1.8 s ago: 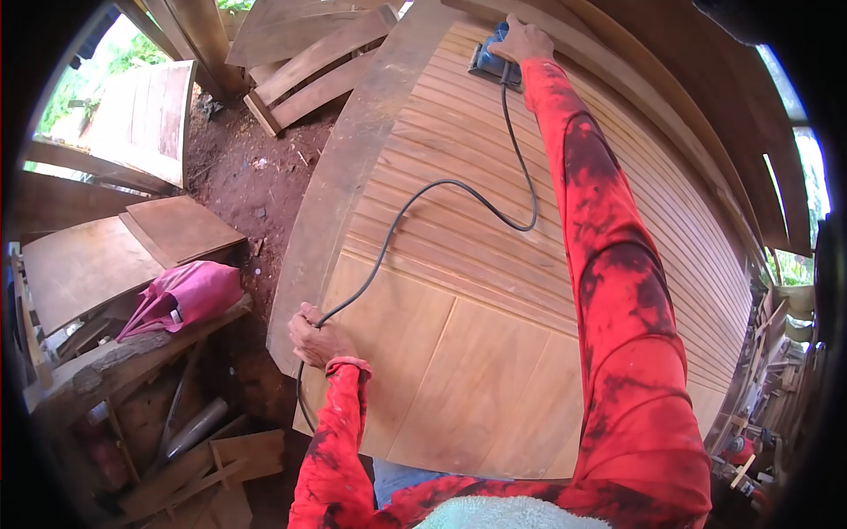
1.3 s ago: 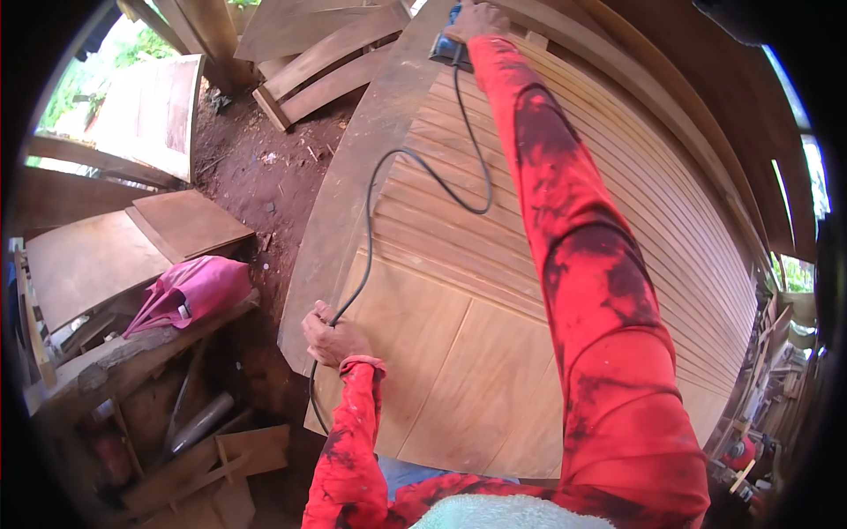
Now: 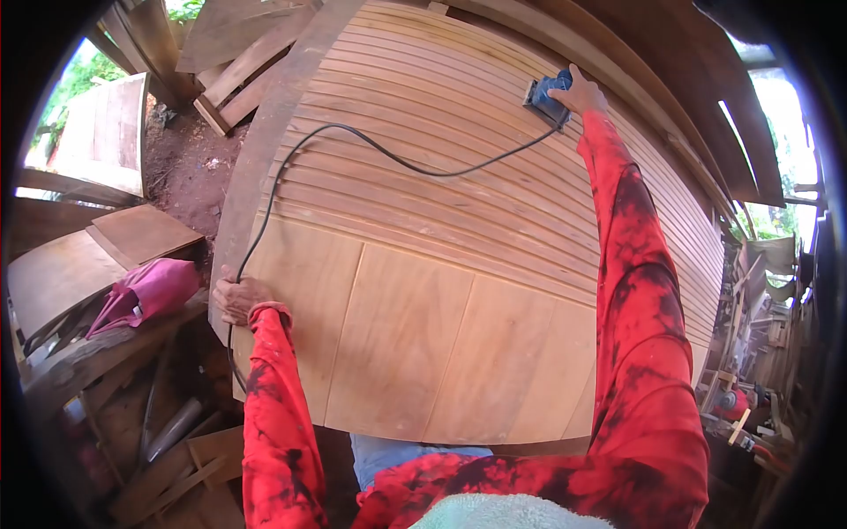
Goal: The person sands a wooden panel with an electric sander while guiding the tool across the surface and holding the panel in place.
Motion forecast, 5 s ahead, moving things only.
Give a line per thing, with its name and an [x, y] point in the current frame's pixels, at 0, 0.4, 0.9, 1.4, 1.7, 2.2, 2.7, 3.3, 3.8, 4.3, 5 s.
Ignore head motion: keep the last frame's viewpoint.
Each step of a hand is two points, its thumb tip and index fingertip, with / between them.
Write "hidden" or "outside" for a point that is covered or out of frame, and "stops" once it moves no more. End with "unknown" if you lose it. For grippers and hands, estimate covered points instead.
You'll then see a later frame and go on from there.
blue corded electric sander: [549, 99] [522, 89] [459, 62] [400, 44] [370, 39] [329, 37] [374, 36] [475, 72] [538, 102] [543, 102] [439, 55]
right hand: [551, 92]/[572, 65] [520, 81]/[545, 52] [451, 53]/[481, 21] [388, 33]/[419, 2] [364, 25]/outside [324, 23]/[335, 1] [370, 17]/outside [470, 63]/[496, 31] [536, 93]/[569, 65] [541, 97]/[573, 70] [432, 47]/[462, 13]

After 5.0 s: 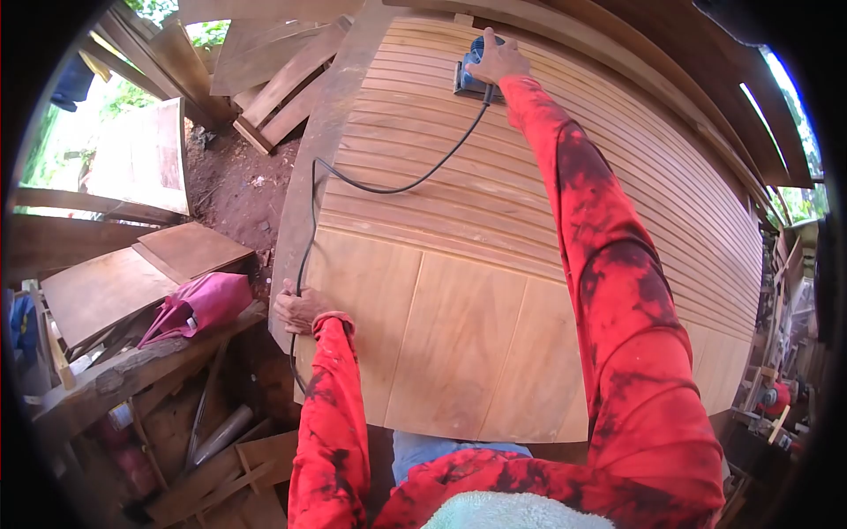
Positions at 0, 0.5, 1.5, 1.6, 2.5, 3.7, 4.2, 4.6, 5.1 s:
blue corded electric sander: [475, 71] [508, 80] [645, 149] [653, 154] [646, 147] [594, 110] [646, 144] [666, 160] [685, 176]
left hand: [286, 282]/[291, 295] [285, 228]/[291, 234] [487, 288]/[465, 280] [484, 286]/[461, 278] [483, 285]/[462, 277] [489, 285]/[463, 277] [486, 285]/[465, 277] [486, 286]/[466, 279] [515, 289]/[505, 273]
right hand: [468, 65]/[490, 28] [504, 75]/[527, 42] [643, 145]/[662, 119] [652, 149]/[670, 124] [644, 143]/[662, 117] [591, 105]/[608, 80] [644, 140]/[661, 116] [665, 155]/[682, 133] [685, 171]/[701, 151]

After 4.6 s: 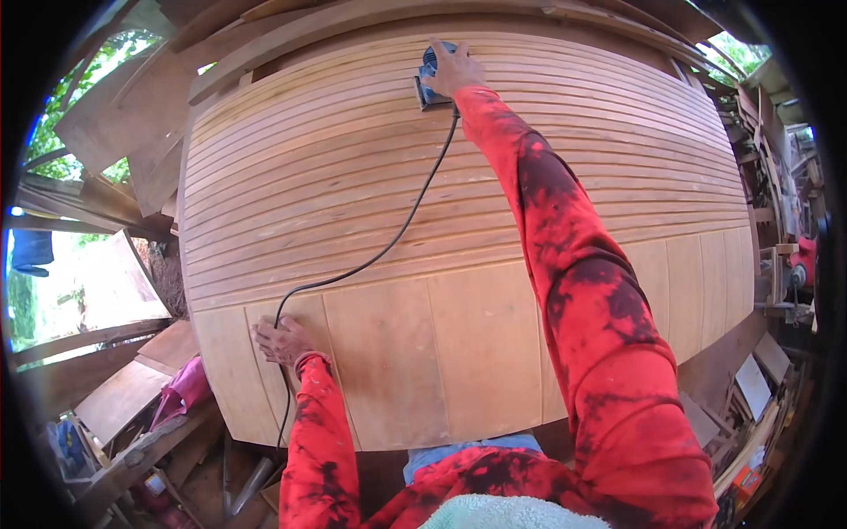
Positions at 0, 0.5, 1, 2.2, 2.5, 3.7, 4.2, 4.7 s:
blue corded electric sander: [433, 81] [481, 78] [472, 75] [322, 104] [393, 87] [434, 92] [513, 84] [569, 89]
left hand: [282, 318]/[262, 319] [301, 312]/[276, 305] [303, 310]/[277, 304] [300, 309]/[278, 304] [312, 258]/[290, 250] [438, 89]/[408, 53] [517, 78]/[491, 43] [572, 84]/[553, 50]
right hand: [424, 78]/[435, 38] [474, 74]/[486, 37] [463, 70]/[478, 31] [322, 98]/[321, 71] [390, 84]/[397, 49] [678, 206]/[695, 202] stops

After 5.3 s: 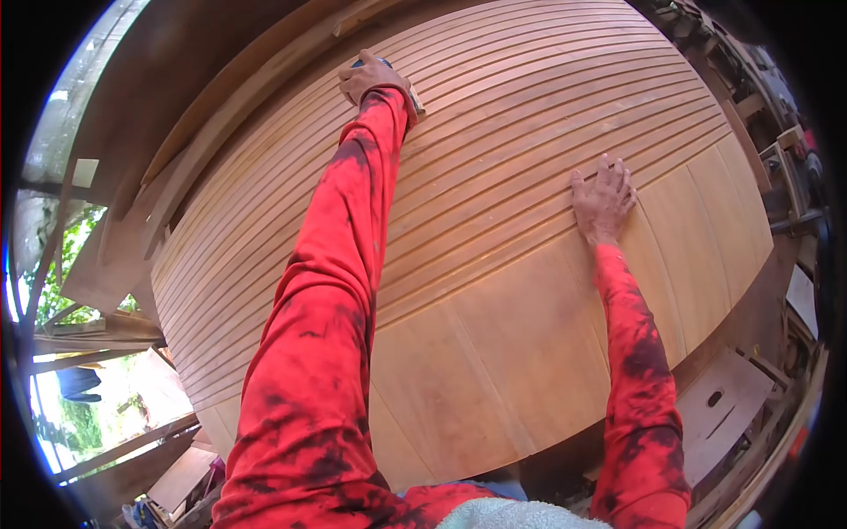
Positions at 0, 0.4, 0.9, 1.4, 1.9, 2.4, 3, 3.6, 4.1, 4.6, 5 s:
blue corded electric sander: [401, 90] [411, 86] [339, 135] [274, 193] [237, 226] [230, 230] [287, 165] [350, 114] [412, 81] [472, 60] [507, 57]
left hand: [400, 85]/[366, 64] [421, 82]/[380, 56] [336, 126]/[297, 111] [271, 184]/[235, 171] [237, 221]/[204, 208] [228, 225]/[198, 211] [286, 160]/[248, 145] [346, 108]/[310, 90] [409, 75]/[369, 51] [473, 53]/[429, 24] [506, 63]/[476, 26]

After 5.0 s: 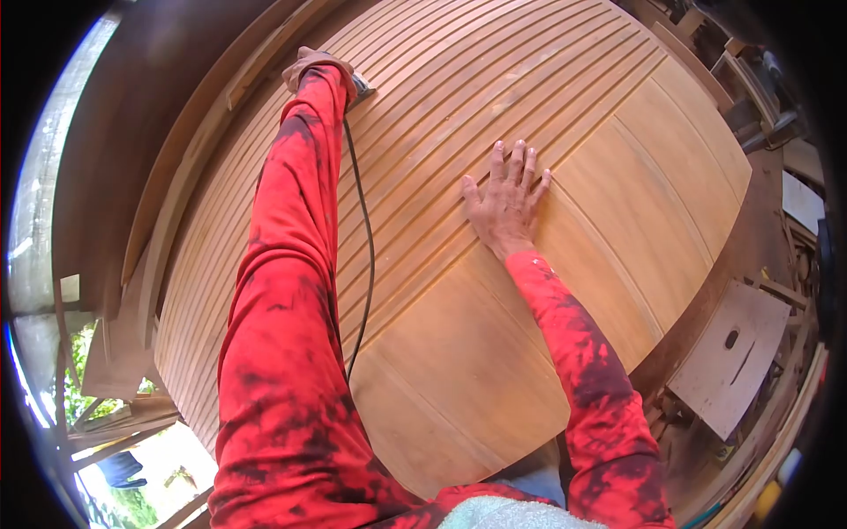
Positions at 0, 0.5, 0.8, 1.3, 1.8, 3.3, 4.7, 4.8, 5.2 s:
blue corded electric sander: [356, 83] [290, 143] [249, 190] [210, 262] [204, 305] [322, 110] [449, 5] [443, 9] [364, 66]
left hand: [354, 93]/[315, 66] [285, 135]/[240, 133] [242, 184]/[204, 186] [205, 259]/[172, 257] [201, 303]/[171, 298] [320, 102]/[273, 93] outside [443, 4]/outside [362, 56]/[315, 42]
right hand: [470, 177]/[503, 143] [469, 177]/[502, 141] [465, 179]/[496, 141] [464, 179]/[491, 143] [464, 179]/[493, 143] [533, 139]/[564, 97] [612, 90]/[634, 75] stops

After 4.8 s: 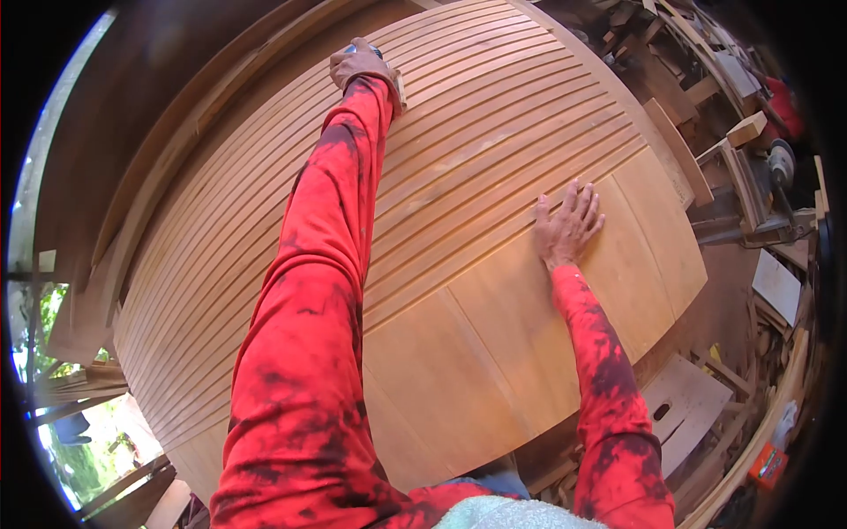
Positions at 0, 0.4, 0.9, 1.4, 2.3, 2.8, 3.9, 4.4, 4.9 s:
blue corded electric sander: [390, 79] [299, 142] [231, 214] [210, 238] [278, 139] [318, 111] [449, 54] [421, 68] [331, 120]
left hand: [391, 74]/[358, 45] [298, 133]/[259, 109] [227, 209]/[191, 197] [205, 231]/[172, 227] [275, 134]/[238, 118] [314, 105]/[273, 82] [451, 45]/[407, 21] [421, 57]/[369, 35] [330, 114]/[285, 98]

